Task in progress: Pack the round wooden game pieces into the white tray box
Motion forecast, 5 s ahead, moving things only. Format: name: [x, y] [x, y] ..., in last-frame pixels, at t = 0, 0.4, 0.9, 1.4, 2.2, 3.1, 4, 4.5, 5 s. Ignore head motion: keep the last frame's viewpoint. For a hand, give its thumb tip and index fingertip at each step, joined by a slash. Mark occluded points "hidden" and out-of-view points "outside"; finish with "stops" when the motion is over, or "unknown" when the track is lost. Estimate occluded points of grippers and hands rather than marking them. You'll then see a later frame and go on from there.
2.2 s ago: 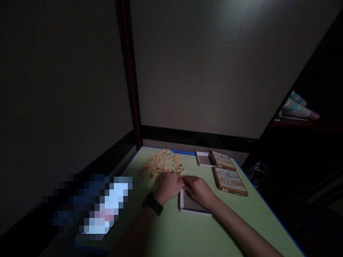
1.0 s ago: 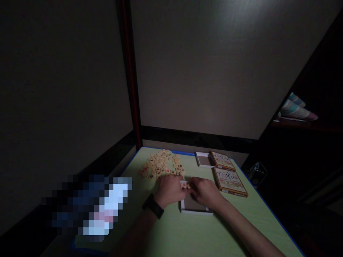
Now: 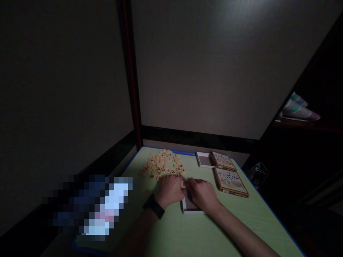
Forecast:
left hand: [182, 188]/[181, 186] [182, 189]/[181, 187] [182, 190]/[182, 188] [184, 189]/[182, 183] [152, 166]/[153, 165] [154, 163]/[158, 161] [153, 175]/[158, 169] [152, 182]/[155, 180] [154, 182]/[156, 178]
right hand: [192, 187]/[190, 187] [187, 186]/[186, 187] [190, 189]/[185, 188] [191, 190]/[185, 188] [176, 159]/[170, 158] [173, 161]/[169, 161] [169, 171]/[164, 173] [177, 169]/[171, 170] unknown

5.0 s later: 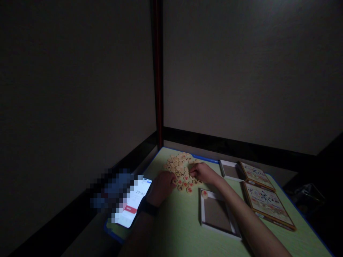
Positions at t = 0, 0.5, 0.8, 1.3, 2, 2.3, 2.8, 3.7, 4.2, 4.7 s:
left hand: [173, 184]/[175, 181] [172, 184]/[176, 182] [171, 183]/[174, 181] [165, 172]/[168, 176] [168, 177]/[172, 179] [168, 176]/[172, 179] [162, 175]/[167, 174] [163, 180]/[167, 178] [162, 177]/[168, 174] [164, 180]/[164, 180]

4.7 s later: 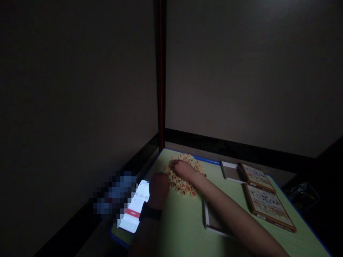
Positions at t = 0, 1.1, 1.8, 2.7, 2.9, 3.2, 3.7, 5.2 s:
left hand: [167, 182]/[167, 182] [163, 178]/[166, 179] [177, 182]/[180, 174] [183, 186]/[187, 178] [185, 188]/[189, 179] stops
right hand: [176, 169]/[172, 170] [180, 172]/[175, 174] [183, 169]/[177, 168] [188, 172]/[184, 174] [188, 170]/[184, 173] [185, 169]/[183, 169] [187, 171]/[182, 173] [186, 163]/[182, 165]

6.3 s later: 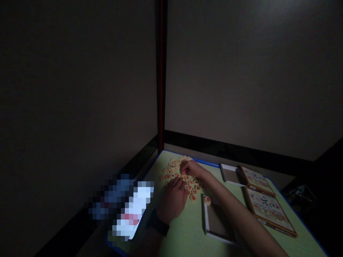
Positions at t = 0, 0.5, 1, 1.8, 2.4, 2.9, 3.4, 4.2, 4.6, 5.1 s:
right hand: [187, 172]/[183, 176] [179, 168]/[173, 167] [186, 169]/[180, 171] [183, 172]/[179, 172] [183, 172]/[176, 174] [181, 171]/[177, 174] [174, 171]/[172, 170] [180, 171]/[174, 174] [173, 168]/[166, 167] [178, 165]/[172, 164]

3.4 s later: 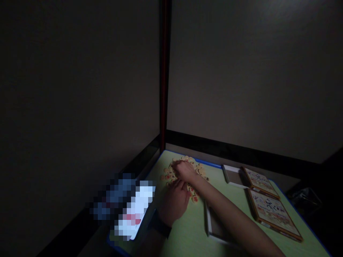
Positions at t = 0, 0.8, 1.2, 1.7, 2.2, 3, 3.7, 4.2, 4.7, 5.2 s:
left hand: [188, 192]/[189, 185] [187, 191]/[189, 185] [187, 191]/[189, 186] [188, 192]/[189, 186] [188, 192]/[189, 186] [188, 192]/[190, 187] [189, 192]/[189, 187] [189, 193]/[189, 186] [187, 194]/[189, 194] [188, 192]/[191, 184]
right hand: [176, 171]/[173, 170] [182, 171]/[176, 174] [175, 169]/[167, 167] [180, 165]/[174, 164] [185, 170]/[179, 170] [173, 168]/[168, 170] [178, 169]/[174, 173] [176, 169]/[172, 172] [163, 180]/[161, 182] [166, 174]/[160, 177]

